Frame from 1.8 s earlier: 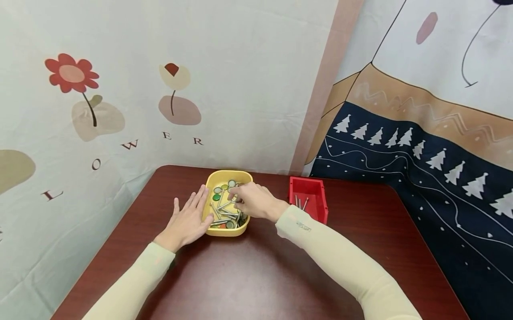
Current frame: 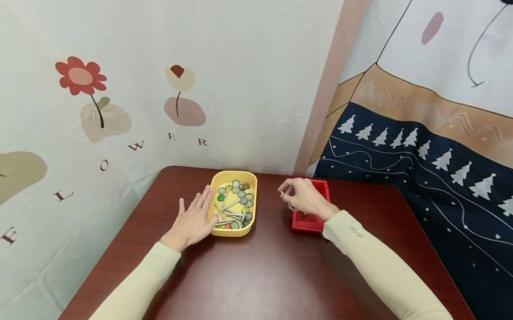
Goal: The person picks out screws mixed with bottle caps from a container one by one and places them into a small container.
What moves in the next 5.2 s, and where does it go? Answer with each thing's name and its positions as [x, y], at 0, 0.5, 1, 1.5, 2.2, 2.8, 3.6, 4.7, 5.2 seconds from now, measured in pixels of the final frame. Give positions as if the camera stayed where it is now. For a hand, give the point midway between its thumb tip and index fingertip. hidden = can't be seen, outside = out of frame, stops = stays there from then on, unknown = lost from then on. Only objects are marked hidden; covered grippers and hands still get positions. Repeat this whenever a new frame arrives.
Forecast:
long silver screw: [287, 201] [298, 198] [303, 198] [301, 198] [303, 204] [303, 207] hidden hidden hidden
right hand: [272, 196] [286, 191] [292, 188] [290, 192] [294, 193] [292, 186] [273, 194] [228, 204] [220, 211]

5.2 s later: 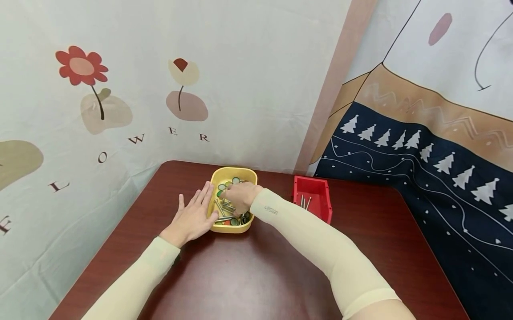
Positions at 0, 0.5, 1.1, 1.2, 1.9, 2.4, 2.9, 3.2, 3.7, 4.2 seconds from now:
long silver screw: hidden hidden hidden [227, 207] [228, 200] [232, 197] [236, 195] [237, 196] [242, 197] [254, 198]
right hand: [220, 208] [219, 206] [228, 214] [229, 214] [224, 205] [225, 202] [227, 201] [226, 201] [231, 200] [241, 199]

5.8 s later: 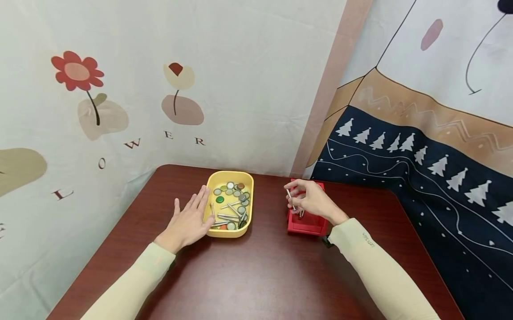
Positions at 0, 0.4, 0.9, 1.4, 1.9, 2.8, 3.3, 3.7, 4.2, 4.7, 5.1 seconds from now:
long silver screw: [291, 199] [297, 200] [300, 200] [300, 202] [300, 205] [297, 207] hidden hidden hidden hidden hidden
right hand: [279, 196] [286, 196] [291, 195] [291, 197] [291, 199] [291, 193] [277, 191] [259, 196] [240, 202] [226, 204] [218, 208]

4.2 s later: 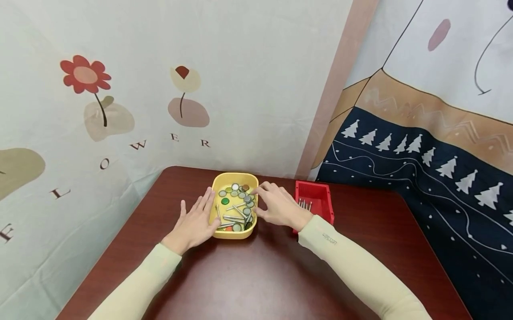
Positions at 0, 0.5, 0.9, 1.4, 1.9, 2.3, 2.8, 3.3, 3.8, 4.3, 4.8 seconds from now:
right hand: [245, 203] [231, 205] [223, 209] [220, 214] [227, 217] [228, 214] [227, 216] [227, 217] [226, 216] [221, 212] [221, 209]

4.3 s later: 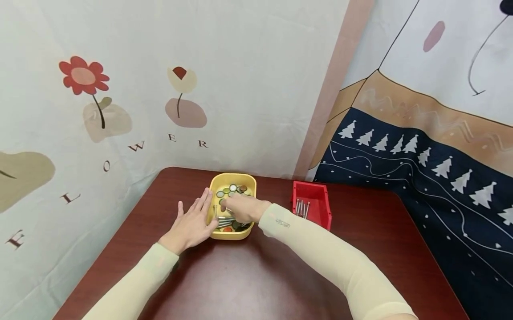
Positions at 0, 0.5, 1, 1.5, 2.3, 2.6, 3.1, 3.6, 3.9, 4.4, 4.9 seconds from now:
long silver screw: [228, 209] [230, 207] [233, 206] [238, 204] [251, 202] [260, 201] [276, 200] [287, 197] [295, 197] [302, 195] [302, 199]
right hand: [219, 212] [219, 209] [220, 209] [227, 205] [241, 204] [248, 201] [262, 196] [275, 191] [283, 191] [291, 191] [292, 193]

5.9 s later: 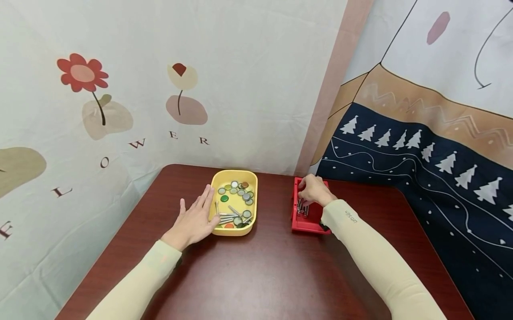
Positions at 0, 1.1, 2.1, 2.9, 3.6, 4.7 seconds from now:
long silver screw: hidden hidden [226, 216] [226, 216] [228, 211] [235, 200]
right hand: [292, 193] [278, 189] [225, 210] [214, 219] [221, 208] [228, 203]

